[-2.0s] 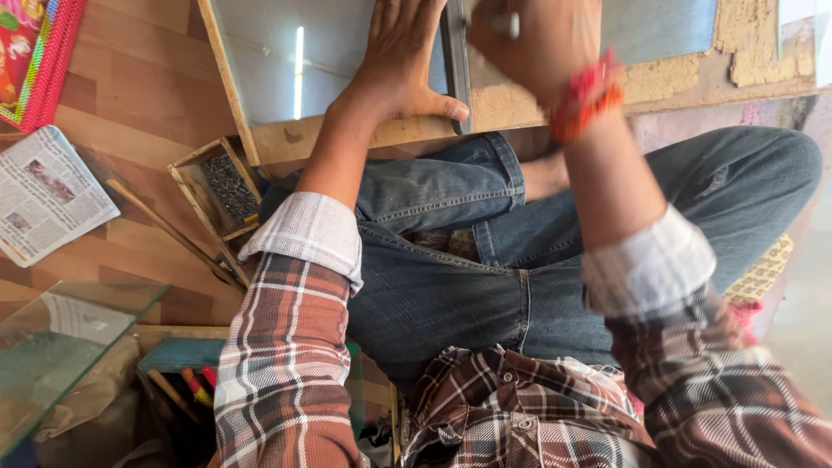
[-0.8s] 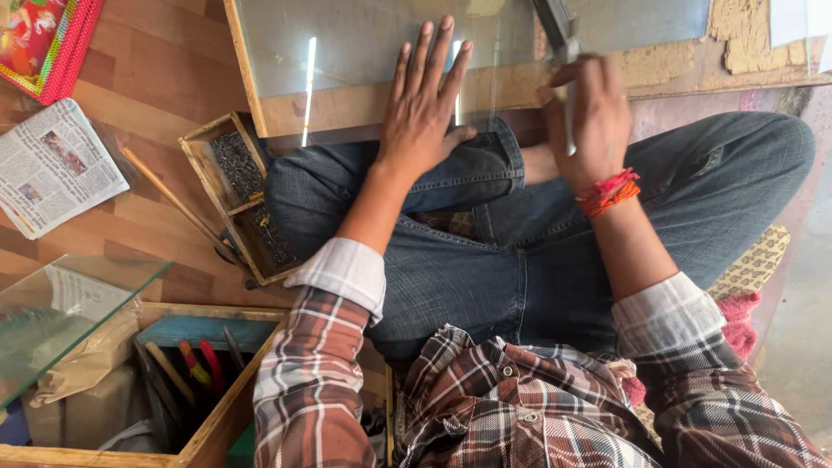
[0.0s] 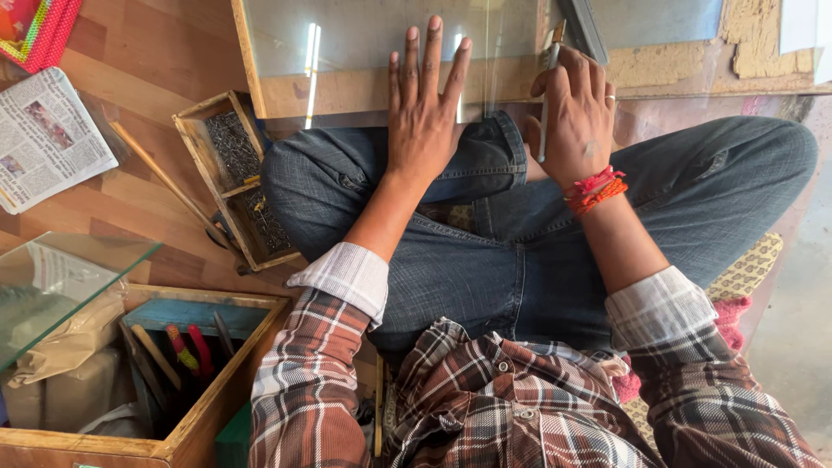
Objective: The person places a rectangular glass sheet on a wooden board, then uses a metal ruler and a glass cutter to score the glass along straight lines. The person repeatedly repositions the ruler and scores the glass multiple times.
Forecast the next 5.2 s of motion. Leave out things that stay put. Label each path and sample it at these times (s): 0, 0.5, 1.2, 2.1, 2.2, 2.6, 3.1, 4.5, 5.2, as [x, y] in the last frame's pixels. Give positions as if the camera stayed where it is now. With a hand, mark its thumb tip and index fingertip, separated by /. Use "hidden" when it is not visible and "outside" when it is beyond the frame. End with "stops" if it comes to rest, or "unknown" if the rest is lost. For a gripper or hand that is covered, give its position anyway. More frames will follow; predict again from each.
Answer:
metal glass cutter: [550, 91] [523, 39] outside [735, 34] [709, 31] [605, 20] [560, 30] [495, 83] [517, 91]
dark metal ruler: [584, 29] [584, 29] [584, 29] [584, 29] [584, 29] [540, 9] outside [482, 10] [481, 42]
rectangular clear glass sheet: [370, 62] [365, 38] [408, 1] [400, 26] [397, 31] [385, 34] [378, 30] [356, 25] [356, 25]
narrow glass offcut: [516, 62] [498, 30] hidden hidden hidden hidden hidden hidden hidden
left hand: [456, 98]/[464, 36] [494, 102]/[448, 22] [526, 100]/[550, 62] [425, 101]/[406, 55] [407, 96]/[387, 49] [359, 78]/[316, 36] [346, 68]/[297, 32] [468, 70]/outside [472, 87]/outside
right hand: [529, 124]/[543, 88] [488, 48]/[522, 25] outside unknown

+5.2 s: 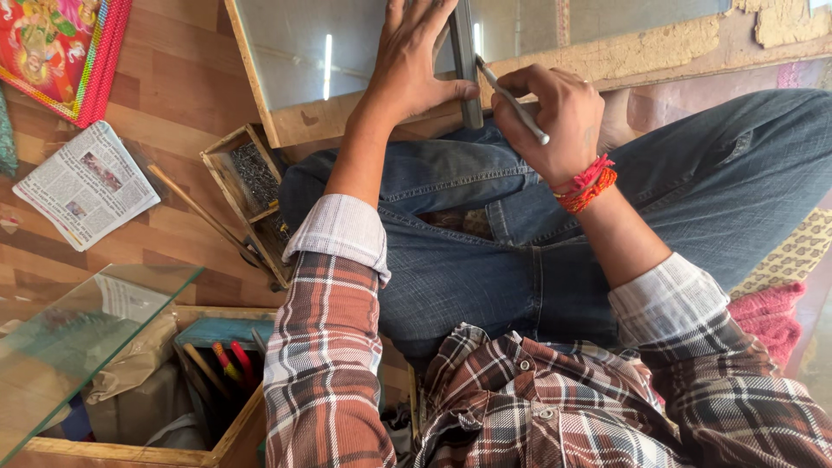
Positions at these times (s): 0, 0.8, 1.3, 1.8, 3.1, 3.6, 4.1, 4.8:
metal glass cutter: [511, 100] hidden hidden outside [535, 88] [582, 54] [533, 48] hidden
dark metal ruler: [465, 62] [458, 38] [457, 33] [454, 37] outside stops
rectangular clear glass sheet: [358, 58] [358, 58] [358, 58] [358, 58] [369, 56] [357, 47] [362, 33] [360, 42]
narrow glass offcut: hidden hidden hidden hidden [496, 28] [519, 11] hidden hidden
left hand: [472, 95]/outside [474, 103]/outside [475, 99]/outside [477, 97]/outside [478, 120]/[467, 77] [480, 118]/[462, 76] [482, 114]/[465, 79] [421, 83]/[397, 21]

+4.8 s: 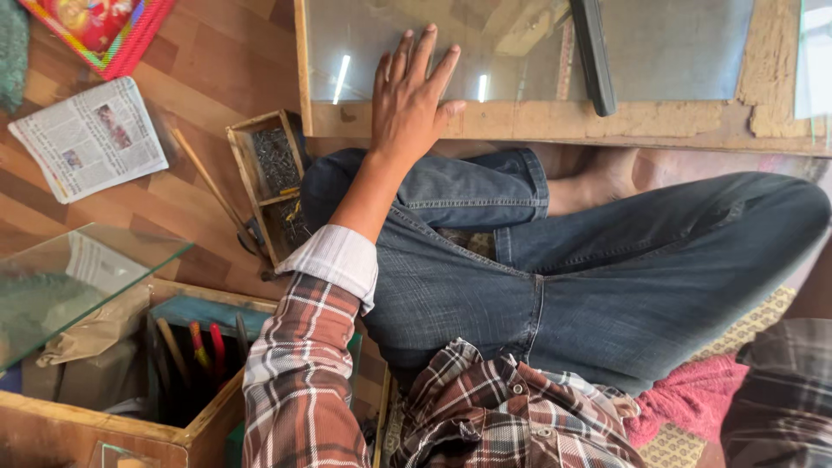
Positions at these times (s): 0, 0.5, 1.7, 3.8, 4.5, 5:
metal glass cutter: hidden hidden [532, 115] hidden [539, 116] [603, 142]
dark metal ruler: [593, 56] [593, 56] [515, 76] [512, 55] [511, 65] [609, 69]
rectangular clear glass sheet: [410, 58] [425, 48] [404, 60] [404, 60] [404, 60] [423, 82]
left hand: [462, 106]/[454, 46] [493, 87]/[493, 32] [500, 109]/[505, 17] [505, 120]/[520, 7] [510, 106]/[505, 7] [511, 146]/[516, 74]

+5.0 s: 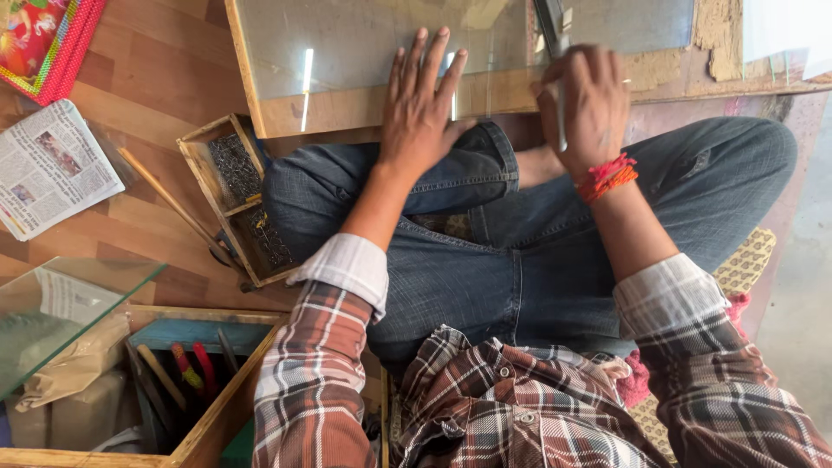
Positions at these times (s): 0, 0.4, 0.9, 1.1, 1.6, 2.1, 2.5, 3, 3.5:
metal glass cutter: [560, 104] [527, 109] [532, 102] [531, 76] [771, 44] outside [802, 68] [671, 70] [536, 73]
dark metal ruler: [549, 26] [576, 19] stops
rectangular clear glass sheet: [370, 65] [371, 68] [370, 65] [365, 45] outside [393, 8] [364, 29] [337, 41] [354, 34]
narrow glass offcut: hidden hidden [502, 57] [499, 28] [754, 2] hidden hidden hidden hidden
left hand: [472, 120]/[464, 44] [451, 104]/[462, 51] [474, 123]/[459, 58] [484, 116]/[467, 51] [552, 132]/[562, 69] [497, 122]/[502, 85] [383, 94]/[398, 56] [350, 96]/[326, 49] [347, 93]/[322, 48]
right hand: [540, 91]/[550, 77] [514, 120]/[514, 98] [517, 122]/[518, 94] [493, 76]/[511, 57] [733, 10]/outside outside [757, 31]/[776, 13] [704, 44]/[726, 12] [507, 78]/[512, 39]

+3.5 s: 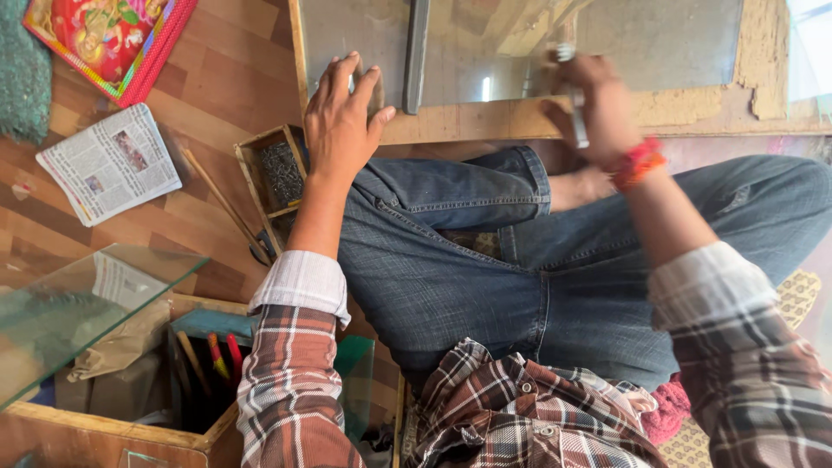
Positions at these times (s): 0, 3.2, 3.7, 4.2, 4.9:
metal glass cutter: [575, 101] hidden [553, 102] [588, 109] [577, 98]
dark metal ruler: [416, 55] [502, 49] [503, 49] [570, 54] [580, 37]
rectangular clear glass sheet: [403, 58] [400, 49] [400, 49] [417, 72] [420, 66]
left hand: [392, 112]/[373, 70] [508, 131]/[502, 20] [515, 132]/[505, 19] [492, 146]/[512, 76] [526, 151]/[524, 78]

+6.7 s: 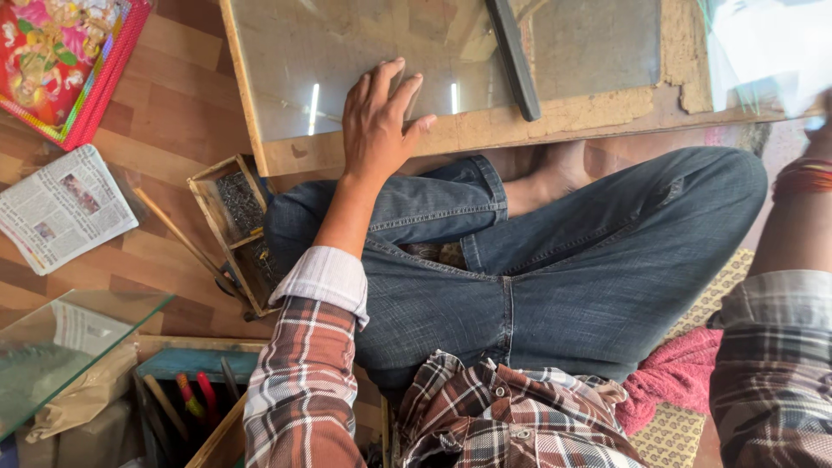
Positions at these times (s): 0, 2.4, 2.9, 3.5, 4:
metal glass cutter: hidden hidden hidden [478, 96] [463, 127]
dark metal ruler: [514, 58] [438, 81] [438, 77] [436, 81] [435, 83]
rectangular clear glass sheet: [364, 72] [341, 82] stops
left hand: [433, 121]/[415, 77] [463, 143]/[443, 24] [455, 145]/[438, 39] [459, 138]/[438, 31] [455, 111]/[433, 24]

